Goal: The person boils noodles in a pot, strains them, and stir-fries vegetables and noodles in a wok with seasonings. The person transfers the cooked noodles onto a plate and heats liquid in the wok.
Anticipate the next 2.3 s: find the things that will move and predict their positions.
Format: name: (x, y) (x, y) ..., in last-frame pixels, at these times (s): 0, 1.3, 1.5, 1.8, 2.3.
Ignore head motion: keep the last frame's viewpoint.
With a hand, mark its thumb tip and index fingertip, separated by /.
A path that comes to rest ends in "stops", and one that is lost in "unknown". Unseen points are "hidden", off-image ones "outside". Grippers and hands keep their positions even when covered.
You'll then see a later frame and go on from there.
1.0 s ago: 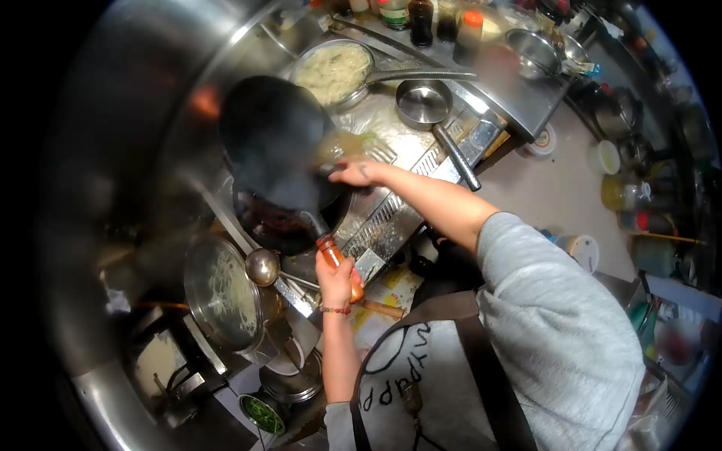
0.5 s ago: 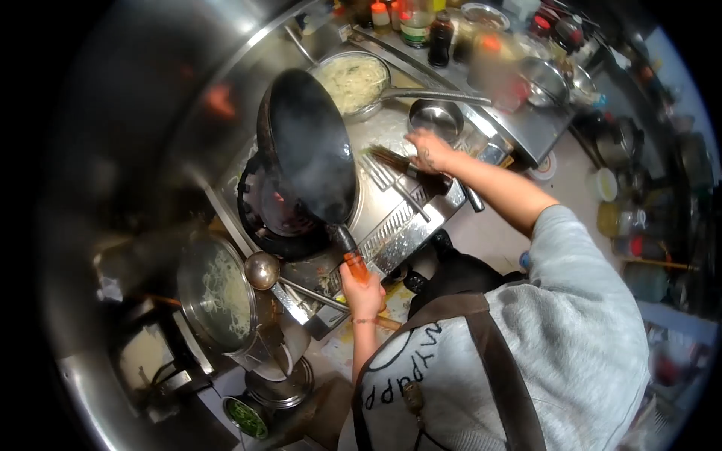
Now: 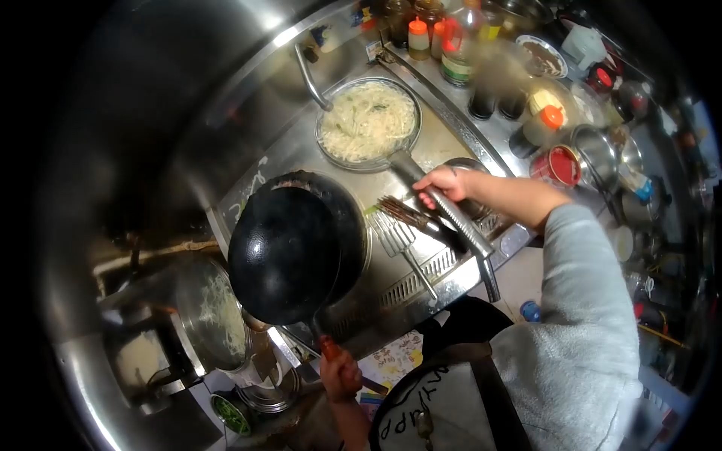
long-handled metal strainer of noodles: (368, 123) (470, 159) (477, 171) (468, 178) (460, 206)
metal swivel faucet spout: (308, 77) (310, 78) (314, 80) (319, 89) hidden
left hand: (341, 356)/(336, 349) (322, 95)/(311, 105) (323, 95)/(313, 103) (269, 164)/(256, 151) (313, 383)/(312, 384)
right hand: (414, 187)/(420, 191) (524, 272)/(523, 265) (520, 282)/(519, 275) (519, 269)/(516, 261) (606, 384)/(609, 371)

